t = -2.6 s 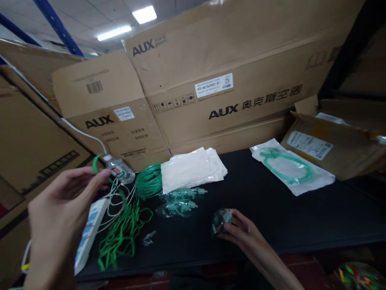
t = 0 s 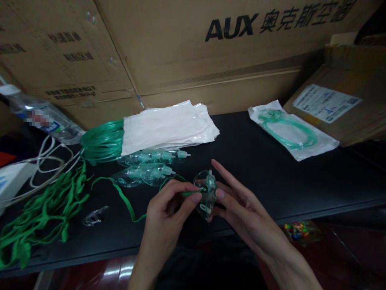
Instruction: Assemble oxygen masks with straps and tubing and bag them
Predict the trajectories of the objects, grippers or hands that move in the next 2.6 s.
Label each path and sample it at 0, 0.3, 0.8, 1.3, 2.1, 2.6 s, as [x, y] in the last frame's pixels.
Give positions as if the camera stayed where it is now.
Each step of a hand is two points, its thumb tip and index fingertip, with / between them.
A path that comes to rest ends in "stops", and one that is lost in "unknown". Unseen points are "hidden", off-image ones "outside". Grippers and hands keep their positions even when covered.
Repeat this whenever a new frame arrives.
clear green oxygen mask: [206, 193] [206, 203] [207, 208] [208, 206] [210, 200] [203, 201]
green elastic strap: [131, 212] [126, 220] [124, 226] [121, 229] stops
left hand: [198, 195]/[200, 194] [199, 197]/[204, 196] [199, 198]/[204, 198] [199, 201]/[205, 201] [200, 201]/[206, 199] [201, 206]/[204, 195]
right hand: [216, 191]/[211, 163] [212, 196]/[203, 178] [210, 198]/[202, 178] [211, 199]/[204, 177] [210, 202]/[206, 180] [203, 217]/[203, 196]

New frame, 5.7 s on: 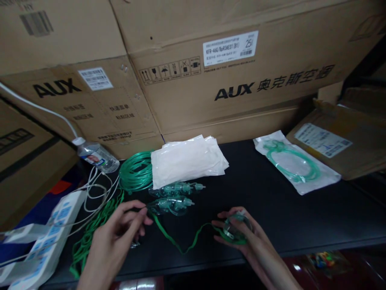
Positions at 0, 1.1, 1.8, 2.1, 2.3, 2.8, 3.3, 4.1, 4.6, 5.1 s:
clear green oxygen mask: [236, 226] [236, 219] [223, 213] [226, 215] [226, 212] [224, 216] stops
green elastic strap: [183, 251] [190, 256] [217, 218] [213, 232] [219, 222] [211, 234] [214, 227] [217, 230] [218, 224] [212, 225]
right hand: [233, 214]/[230, 214] [234, 209]/[228, 206] [224, 204]/[219, 203] [224, 205]/[219, 204] [226, 205]/[220, 203] [224, 208]/[217, 205] stops

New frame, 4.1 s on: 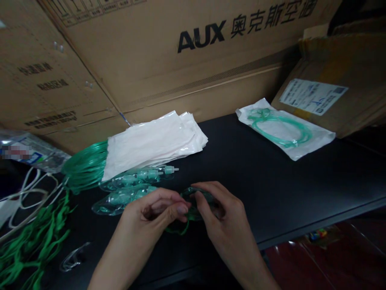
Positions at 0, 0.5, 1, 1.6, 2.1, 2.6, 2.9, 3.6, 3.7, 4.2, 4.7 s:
clear green oxygen mask: [196, 201] [196, 205] [194, 204] [192, 206] [191, 207] [188, 207] [190, 203] [190, 202] [190, 201] [190, 200] [186, 204]
green elastic strap: [183, 225] [185, 215] [179, 218] [171, 217] [171, 218] [182, 220] [185, 219] [166, 200] [166, 199] [165, 223] [170, 227]
left hand: [188, 203]/[183, 202] [183, 215]/[187, 193] [175, 203]/[178, 199] [178, 200]/[181, 197] [177, 201]/[181, 203] [179, 201]/[184, 202] [182, 210]/[190, 207] [178, 209]/[188, 207] [179, 211]/[187, 212] [188, 218]/[187, 210] [183, 219]/[181, 213]
right hand: [196, 193]/[187, 190] [198, 194]/[187, 188] [197, 193]/[187, 189] [194, 196]/[185, 191] [193, 196]/[184, 191] [191, 201]/[181, 190] [197, 199]/[182, 191] [191, 207]/[187, 211] [190, 209]/[188, 213] [195, 207]/[191, 215] [206, 202]/[202, 210]

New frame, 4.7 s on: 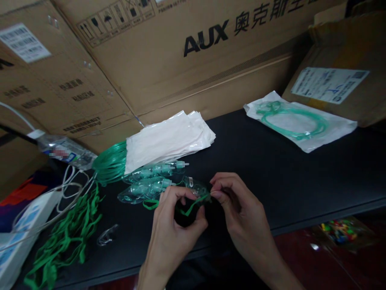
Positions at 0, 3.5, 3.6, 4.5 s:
clear green oxygen mask: [197, 193] hidden [249, 143] [252, 140]
green elastic strap: [184, 211] hidden [223, 135] [225, 134]
left hand: [195, 207]/[193, 200] [114, 159]/[116, 158] [110, 157]/[114, 161] unknown

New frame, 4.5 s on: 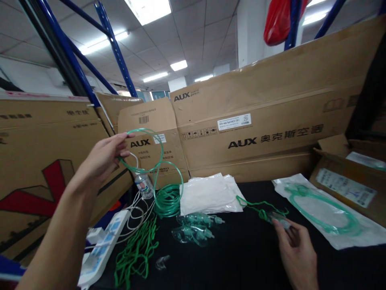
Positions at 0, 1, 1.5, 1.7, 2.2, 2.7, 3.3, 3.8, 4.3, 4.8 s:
clear green oxygen mask: [279, 220] [322, 277] outside outside [270, 276] [260, 274] [256, 252] [241, 240] [248, 250] [251, 257]
green elastic strap: [258, 208] [296, 244] [276, 248] [280, 253] [262, 241] [259, 243] [245, 241] [223, 229] [229, 232] [231, 235]
coil of green tubing: [148, 161] [249, 264] [247, 256] [247, 258] [246, 257] [248, 261] [241, 252] [236, 262] [234, 266] [235, 266]
left hand: [127, 136]/[137, 141] outside/[278, 284] [225, 267]/[225, 251] [219, 262]/[219, 258] [224, 264]/[226, 275] [235, 260]/[228, 266] [227, 249]/[228, 240] [224, 245]/[230, 242] [231, 256]/[234, 247] [235, 260]/[238, 255]
right hand: [274, 220]/[282, 221] [341, 284]/[331, 283] outside outside [274, 281]/[274, 280] [267, 273]/[263, 276] [257, 251]/[251, 248] [238, 237]/[232, 231] [243, 254]/[239, 249] [241, 257]/[242, 264]

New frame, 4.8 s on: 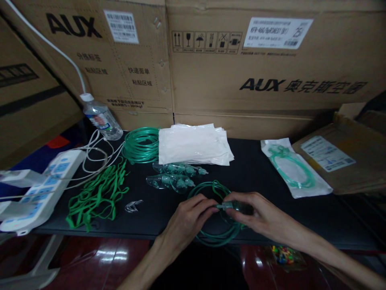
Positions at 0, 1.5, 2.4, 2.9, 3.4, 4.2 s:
clear green oxygen mask: [235, 209] [231, 203] [231, 214] [231, 218] [239, 225] [237, 286]
green elastic strap: [217, 188] [208, 186] [206, 202] [208, 203] [218, 210] [224, 256]
coil of green tubing: [215, 215] [217, 221] [211, 234] [211, 237] [221, 250] [226, 264]
left hand: [217, 210]/[220, 205] [212, 200]/[220, 201] [189, 228]/[182, 210] [183, 210]/[184, 212] [191, 220]/[196, 216] [217, 229]/[221, 237]
right hand: [225, 210]/[222, 213] [228, 206]/[219, 198] [238, 221]/[219, 217] [258, 237]/[263, 218] [266, 234]/[231, 248] [256, 281]/[231, 257]

